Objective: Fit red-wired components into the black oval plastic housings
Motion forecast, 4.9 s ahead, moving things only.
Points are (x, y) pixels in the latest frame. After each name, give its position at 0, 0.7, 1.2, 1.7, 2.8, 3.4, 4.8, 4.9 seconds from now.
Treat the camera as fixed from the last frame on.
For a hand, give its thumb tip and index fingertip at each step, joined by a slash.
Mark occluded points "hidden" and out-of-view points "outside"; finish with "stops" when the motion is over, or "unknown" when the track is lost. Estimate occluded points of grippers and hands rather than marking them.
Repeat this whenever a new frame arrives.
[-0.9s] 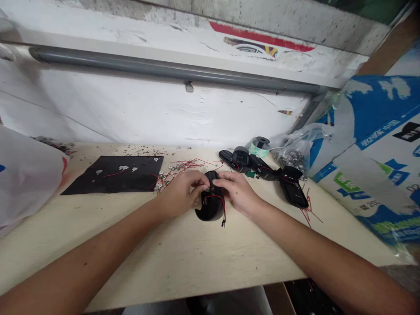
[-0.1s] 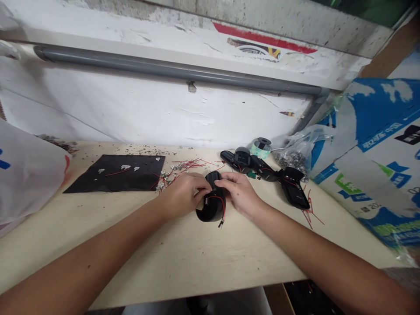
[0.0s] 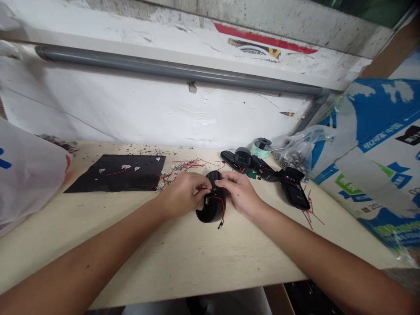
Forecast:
black oval plastic housing: (211, 199) (211, 200) (211, 194) (212, 189) (213, 199) (212, 201) (209, 193) (209, 193)
left hand: (207, 190)/(211, 193) (205, 189)/(210, 197) (210, 187)/(213, 189) (209, 179)/(212, 178) (210, 190)/(215, 185) (209, 192)/(215, 187) (208, 184)/(212, 191) (207, 185)/(213, 193)
right hand: (214, 182)/(217, 184) (214, 183)/(214, 182) (215, 179)/(218, 178) (216, 177)/(215, 174) (214, 191)/(210, 177) (212, 192)/(210, 180) (214, 180)/(216, 176) (214, 181)/(217, 177)

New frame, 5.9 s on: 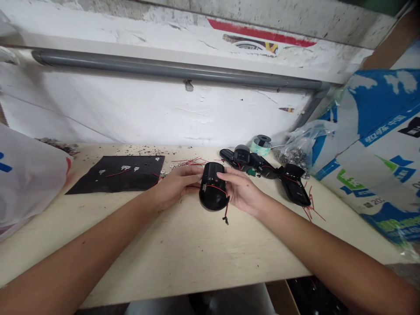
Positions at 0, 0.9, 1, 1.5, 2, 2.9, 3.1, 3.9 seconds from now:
black oval plastic housing: (214, 186) (213, 195) (213, 196) (212, 196) (212, 197) (213, 195) (213, 198) (215, 191)
red wire with black connector: (225, 194) (224, 202) (224, 202) (224, 202) (223, 202) (225, 200) (225, 204) (226, 196)
left hand: (207, 176)/(210, 175) (208, 184)/(215, 172) (208, 185)/(216, 171) (209, 188)/(216, 173) (211, 189)/(217, 176) (210, 188)/(214, 178) (211, 190)/(216, 179) (210, 182)/(212, 174)
right hand: (217, 175)/(214, 172) (210, 188)/(205, 173) (210, 188)/(207, 174) (211, 189)/(205, 173) (208, 190)/(206, 174) (210, 189)/(206, 178) (210, 191)/(208, 179) (213, 185)/(210, 175)

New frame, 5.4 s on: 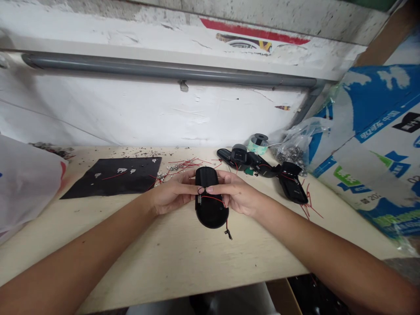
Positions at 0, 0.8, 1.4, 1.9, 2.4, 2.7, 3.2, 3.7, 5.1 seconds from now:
black oval plastic housing: (210, 198) (212, 195) (221, 166) (222, 165) (221, 170) (214, 174) stops
red wire with black connector: (222, 203) (223, 200) (217, 173) (212, 171) (207, 168) hidden hidden hidden hidden
left hand: (206, 191)/(212, 176) (205, 187)/(211, 175) (207, 188)/(197, 188) (205, 180)/(201, 187) (188, 166)/(188, 167) (200, 172)/(201, 165) (201, 179)/(209, 169) (204, 185)/(213, 173) (203, 182)/(210, 176)
right hand: (207, 191)/(203, 179) (209, 189)/(205, 175) (227, 160)/(235, 161) (228, 161)/(236, 161) (228, 161)/(234, 160) (218, 167)/(223, 165) (214, 170)/(220, 168) stops

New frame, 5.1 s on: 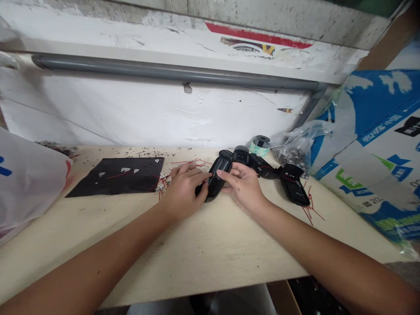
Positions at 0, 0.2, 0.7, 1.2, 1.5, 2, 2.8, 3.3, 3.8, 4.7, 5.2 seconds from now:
black oval plastic housing: (215, 177) (215, 178) (214, 180) (212, 183) (212, 182) (212, 184) (213, 187) (212, 188) (215, 186) (216, 177) (217, 177)
left hand: (205, 183)/(213, 177) (206, 182)/(214, 178) (207, 183)/(214, 181) (205, 177)/(208, 182) (205, 176)/(208, 181) (205, 180)/(210, 185) (205, 180)/(213, 177) (207, 186)/(210, 190) (210, 188)/(213, 190) (210, 187)/(217, 179) (207, 186)/(215, 177)

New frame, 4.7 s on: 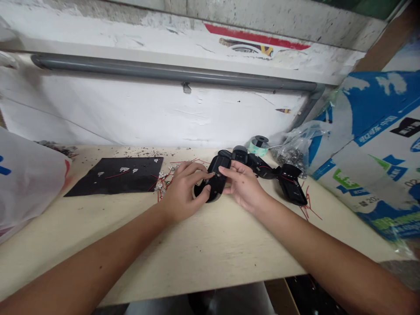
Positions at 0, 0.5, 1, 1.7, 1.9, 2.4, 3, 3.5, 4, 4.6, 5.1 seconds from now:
black oval plastic housing: (215, 177) (215, 176) (215, 177) (216, 176) (216, 176) (224, 184) (219, 174) (221, 176) (222, 178) (211, 187) (212, 192)
red wire with black connector: hidden hidden hidden hidden hidden (206, 188) hidden hidden (203, 190) (192, 197) (193, 201)
left hand: (208, 186)/(215, 178) (205, 186)/(214, 177) (205, 185)/(215, 176) (210, 191)/(218, 181) (208, 186)/(218, 176) (201, 179)/(215, 172) (211, 192)/(220, 181) (205, 189)/(221, 174) (186, 177)/(195, 165) (186, 171)/(189, 175) (184, 169)/(184, 175)

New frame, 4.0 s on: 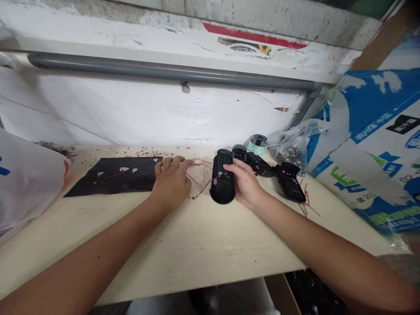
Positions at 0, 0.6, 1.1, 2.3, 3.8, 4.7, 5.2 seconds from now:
black oval plastic housing: (222, 177) (211, 186) (212, 190) (208, 185) stops
red wire with black connector: (203, 188) (193, 196) (194, 200) (198, 194) hidden hidden hidden
short red wire with metal contact: hidden hidden (191, 172) (208, 169) (201, 164) (209, 174) (209, 174)
left hand: (186, 176)/(195, 164) (186, 170)/(189, 174) (185, 169)/(184, 174) (199, 169)/(202, 158) (196, 169)/(200, 170) (204, 175)/(209, 176) (203, 174)/(210, 177)
right hand: (225, 165)/(227, 165) (212, 173)/(215, 158) (213, 178)/(212, 166) (219, 175)/(214, 172) (213, 178)/(210, 174) (214, 176)/(211, 176) (213, 177)/(210, 180)

